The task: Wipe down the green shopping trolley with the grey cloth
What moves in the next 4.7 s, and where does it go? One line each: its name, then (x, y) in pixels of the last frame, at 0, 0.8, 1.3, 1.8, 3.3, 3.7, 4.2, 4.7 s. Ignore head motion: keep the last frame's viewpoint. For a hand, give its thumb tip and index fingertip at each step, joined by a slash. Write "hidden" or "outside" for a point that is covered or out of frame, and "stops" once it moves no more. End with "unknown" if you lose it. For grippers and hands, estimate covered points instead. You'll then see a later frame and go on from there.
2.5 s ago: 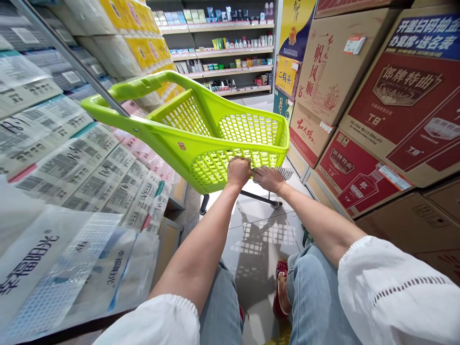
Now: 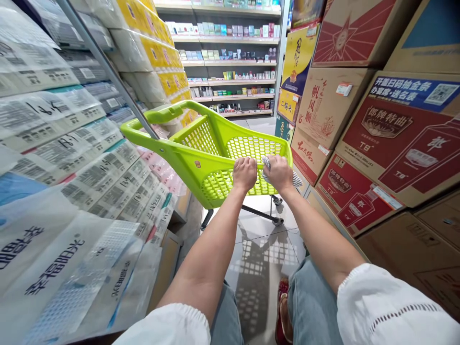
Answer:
grey striped cloth: (279, 172) (288, 173) (271, 177) (270, 177) (267, 191) (269, 198) (270, 201) (268, 191)
left hand: (257, 163)/(256, 166) (251, 163)/(251, 168) (249, 166)/(248, 170) (250, 175)/(248, 180) (251, 172)/(249, 180) stops
right hand: (266, 165)/(269, 157) (276, 164)/(279, 163) (264, 170)/(267, 164) (267, 171)/(266, 162) (253, 193)/(250, 190) (253, 201)/(251, 199) (253, 203)/(250, 201) (253, 195)/(250, 192)

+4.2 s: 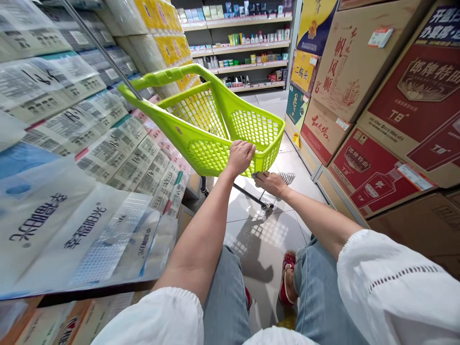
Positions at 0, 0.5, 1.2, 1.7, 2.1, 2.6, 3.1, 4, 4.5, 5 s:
green shopping trolley: (218, 128) (217, 128) (216, 125) (223, 122) (232, 121) (241, 121) (243, 121) (238, 120) stops
grey striped cloth: (276, 178) (274, 168) (273, 150) (268, 156) (259, 161) (258, 161) (282, 156) (258, 161) (271, 155) (255, 171)
left hand: (256, 146)/(253, 155) (255, 145)/(253, 154) (263, 148)/(262, 155) (257, 151)/(255, 159) (244, 152)/(242, 161) (244, 153)/(245, 160) (244, 152)/(243, 160) (238, 152)/(238, 159) (238, 154)/(240, 158) (234, 154)/(234, 160)
right hand: (259, 180)/(256, 179) (259, 172)/(255, 169) (267, 147)/(265, 140) (260, 151)/(262, 148) (250, 154)/(250, 146) (249, 155)/(251, 146) (269, 148)/(271, 138) (247, 157)/(246, 145) (262, 155)/(262, 142) (241, 176)/(237, 173)

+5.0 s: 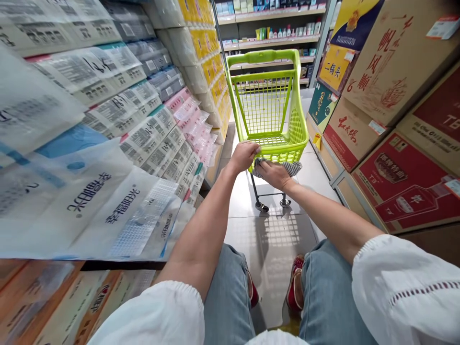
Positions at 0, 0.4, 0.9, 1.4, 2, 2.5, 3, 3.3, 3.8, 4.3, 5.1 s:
green shopping trolley: (268, 115) (265, 116) (265, 116) (266, 115) (264, 114) (266, 114) (263, 116) (261, 116) (260, 115) stops
grey striped cloth: (278, 169) (278, 161) (277, 174) (280, 165) (283, 155) (287, 164) (281, 172) (280, 155) (284, 170) (281, 155) (282, 155)
left hand: (259, 150)/(259, 155) (258, 150)/(258, 154) (260, 149)/(261, 152) (259, 147)/(259, 152) (264, 142)/(263, 150) (262, 145)/(261, 151) (258, 146)/(257, 151) (255, 145)/(255, 151) (255, 144)/(253, 152) (263, 141)/(261, 150) (261, 145)/(260, 153)
right hand: (263, 172)/(259, 169) (260, 165)/(255, 161) (261, 175)/(258, 172) (264, 168)/(260, 165) (270, 156)/(265, 151) (271, 166)/(266, 163) (266, 173)/(262, 170) (266, 158)/(262, 154) (270, 173)/(265, 172) (268, 157)/(263, 153) (268, 158)/(264, 153)

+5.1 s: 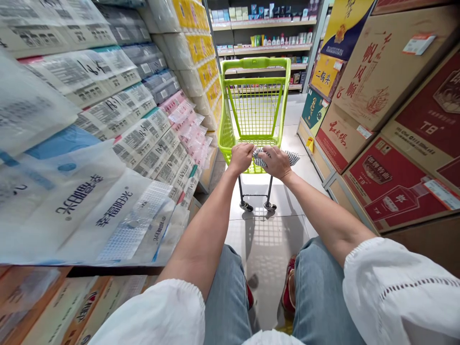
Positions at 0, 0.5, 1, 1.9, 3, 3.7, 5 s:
grey striped cloth: (275, 158) (277, 169) (272, 167) (271, 154) (260, 159) (266, 150) (265, 166)
left hand: (255, 148)/(254, 155) (256, 148)/(253, 156) (248, 149)/(248, 156) (256, 148)/(256, 156) (244, 150)/(243, 159) (241, 151)/(237, 160) (247, 149)/(241, 158)
right hand: (262, 161)/(258, 156) (264, 174)/(259, 171) (261, 172)/(256, 168) (261, 151)/(261, 143) (251, 157)/(251, 146) (258, 145)/(258, 136) (253, 169)/(248, 165)

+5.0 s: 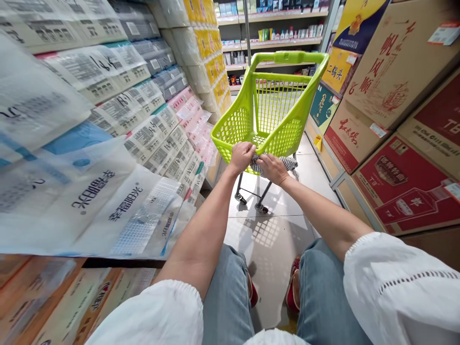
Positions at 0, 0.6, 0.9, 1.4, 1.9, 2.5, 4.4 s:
green shopping trolley: (264, 118) (265, 117) (265, 117) (266, 116) (267, 117) (285, 121) hidden
grey striped cloth: (273, 164) (272, 164) (273, 168) (269, 148) (271, 147) (264, 152) (264, 149)
left hand: (255, 146)/(249, 155) (253, 145)/(248, 155) (253, 144)/(248, 155) (257, 145)/(259, 154) (258, 146)/(254, 158) (251, 145)/(251, 152) unknown
right hand: (261, 166)/(256, 163) (260, 166)/(255, 163) (265, 171)/(261, 164) (259, 142)/(258, 134) (263, 138)/(264, 132) (255, 145)/(255, 135) (255, 150)/(252, 137)

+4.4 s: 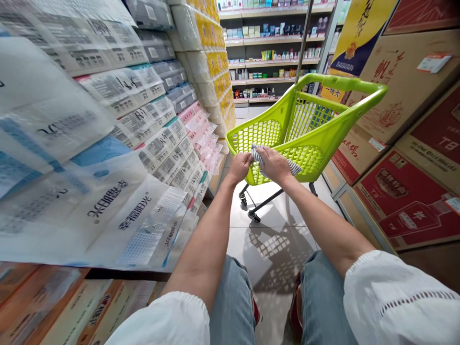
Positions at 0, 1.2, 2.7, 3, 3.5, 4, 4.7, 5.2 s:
grey striped cloth: (270, 161) (271, 180) (272, 176) (277, 161) (275, 178) (269, 168) (280, 163) (279, 165)
right hand: (261, 162)/(259, 149) (257, 180)/(252, 178) (258, 178)/(252, 174) (264, 165)/(259, 157) (262, 181)/(256, 178) (256, 170)/(250, 165) (268, 165)/(264, 155) (268, 167)/(264, 160)

